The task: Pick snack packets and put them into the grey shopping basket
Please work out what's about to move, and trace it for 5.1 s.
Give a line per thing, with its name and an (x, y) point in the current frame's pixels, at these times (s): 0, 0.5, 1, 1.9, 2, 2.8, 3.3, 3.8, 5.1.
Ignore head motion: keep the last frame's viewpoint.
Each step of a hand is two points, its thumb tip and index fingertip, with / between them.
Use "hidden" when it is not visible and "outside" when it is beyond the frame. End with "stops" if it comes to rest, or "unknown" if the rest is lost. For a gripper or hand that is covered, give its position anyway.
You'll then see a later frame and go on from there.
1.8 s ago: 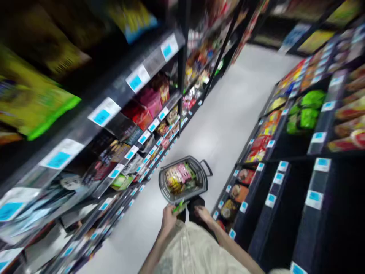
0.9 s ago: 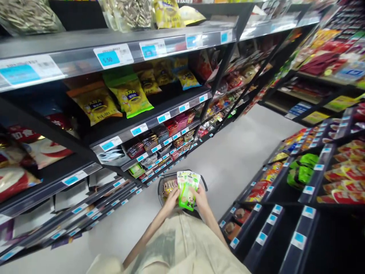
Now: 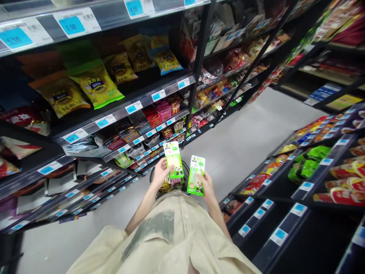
green and white panda snack packet: (196, 176) (200, 172) (201, 172) (205, 175) (204, 175) (226, 182) (225, 183) (227, 189) (152, 167)
green and white panda snack packet: (173, 161) (176, 162) (178, 168) (180, 174) (179, 174) (175, 176) (175, 177) (175, 177) (129, 192)
left hand: (175, 166)/(170, 159) (179, 166)/(174, 161) (179, 171)/(176, 167) (181, 177)/(178, 171) (181, 177)/(178, 170) (177, 170)/(185, 171) (178, 171)/(186, 172) (176, 172)/(185, 173) (132, 188)/(137, 182)
right hand: (196, 173)/(196, 169) (201, 172)/(201, 169) (206, 172)/(204, 170) (208, 175)/(206, 173) (208, 175)/(206, 172) (218, 177)/(210, 171) (217, 178)/(210, 172) (219, 180)/(214, 183) (150, 168)/(151, 168)

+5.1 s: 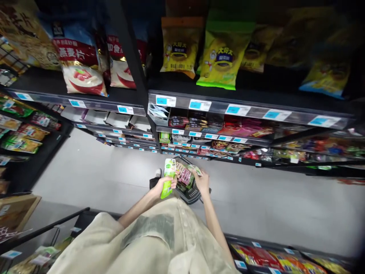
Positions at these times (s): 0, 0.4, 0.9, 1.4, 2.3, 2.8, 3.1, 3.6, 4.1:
green and white panda snack packet: (196, 170) (171, 138) (165, 137) (163, 138) hidden hidden hidden hidden hidden
green and white panda snack packet: (168, 178) (139, 163) (119, 165) (123, 156) (155, 153) (151, 152) (151, 150) stops
left hand: (174, 179)/(178, 174) (144, 164)/(148, 158) (124, 164)/(126, 159) (127, 156)/(129, 153) (151, 158)/(153, 151) (147, 159)/(148, 151) (147, 157)/(147, 150) (142, 157)/(147, 148) (134, 164)/(139, 153)
right hand: (193, 170)/(193, 170) (168, 139)/(168, 138) (168, 137)/(167, 136) (162, 133)/(166, 132) (154, 154)/(156, 153) (146, 156)/(153, 151) (145, 154)/(152, 149) (150, 149)/(158, 147) (146, 147)/(155, 147)

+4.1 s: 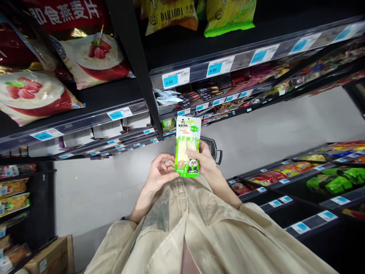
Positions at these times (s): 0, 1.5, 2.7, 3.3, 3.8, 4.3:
green and white panda snack packet: (188, 147) (188, 149) (175, 148) (174, 131) (169, 124) (169, 124)
left hand: (179, 175)/(173, 159) (200, 189)/(208, 189) (167, 156)/(164, 152) (155, 156)/(155, 152) (150, 162)/(151, 160) (151, 164)/(152, 163)
right hand: (184, 151)/(187, 144) (199, 134)/(172, 134) (176, 148)/(177, 141) (173, 132)/(176, 129) (170, 124)/(171, 123) (169, 123)/(171, 121)

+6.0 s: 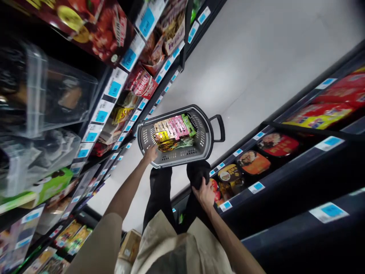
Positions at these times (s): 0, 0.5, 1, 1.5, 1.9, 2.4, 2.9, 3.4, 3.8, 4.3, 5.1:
yellow snack packet with food picture: hidden hidden hidden (163, 147) (189, 182) hidden hidden hidden hidden hidden hidden
yellow snack packet with food picture: hidden hidden hidden (166, 147) (194, 185) hidden hidden hidden hidden hidden hidden
left hand: (156, 152)/(158, 147) (162, 138)/(162, 131) (165, 140)/(166, 140) (167, 150)/(168, 151) unknown
right hand: (195, 185)/(203, 177) (202, 179)/(206, 176) (203, 178)/(207, 175) (198, 184)/(202, 181) unknown

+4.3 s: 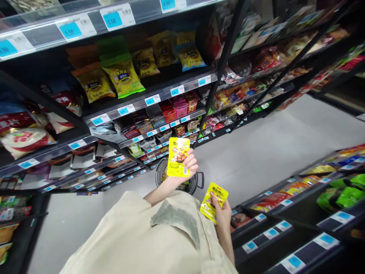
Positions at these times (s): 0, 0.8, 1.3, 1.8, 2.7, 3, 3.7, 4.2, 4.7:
yellow snack packet with food picture: (179, 158) (182, 156) (180, 157) (180, 158) (180, 158) (179, 159) (186, 172) (187, 174) (183, 174)
yellow snack packet with food picture: (214, 202) (217, 202) (216, 203) (216, 203) (224, 199) (225, 195) (221, 185) (221, 188) (216, 187)
left hand: (188, 151)/(186, 156) (189, 149)/(189, 155) (187, 151)/(187, 155) (188, 151)/(187, 156) (186, 151)/(187, 157) (187, 153)/(187, 158) (196, 169)/(194, 172) (198, 172)/(195, 174) (195, 172)/(192, 174)
right hand: (211, 195)/(215, 194) (214, 195)/(218, 194) (214, 194)/(216, 194) (216, 196)/(218, 195) (222, 196)/(223, 195) (233, 192)/(227, 193) (234, 183)/(224, 184) (233, 185)/(224, 188) (226, 185)/(219, 189)

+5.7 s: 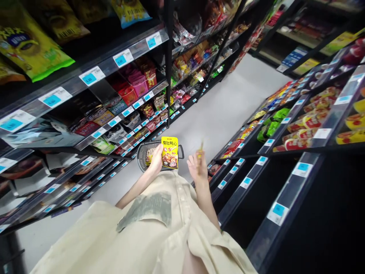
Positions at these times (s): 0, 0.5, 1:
yellow snack packet with food picture: (169, 153) (175, 160) (183, 175)
yellow snack packet with food picture: (201, 156) (178, 158) (185, 173)
left hand: (165, 144)/(166, 146) (179, 161)/(175, 154) unknown
right hand: (198, 151)/(194, 156) (181, 153)/(185, 154) (180, 173)/(179, 170)

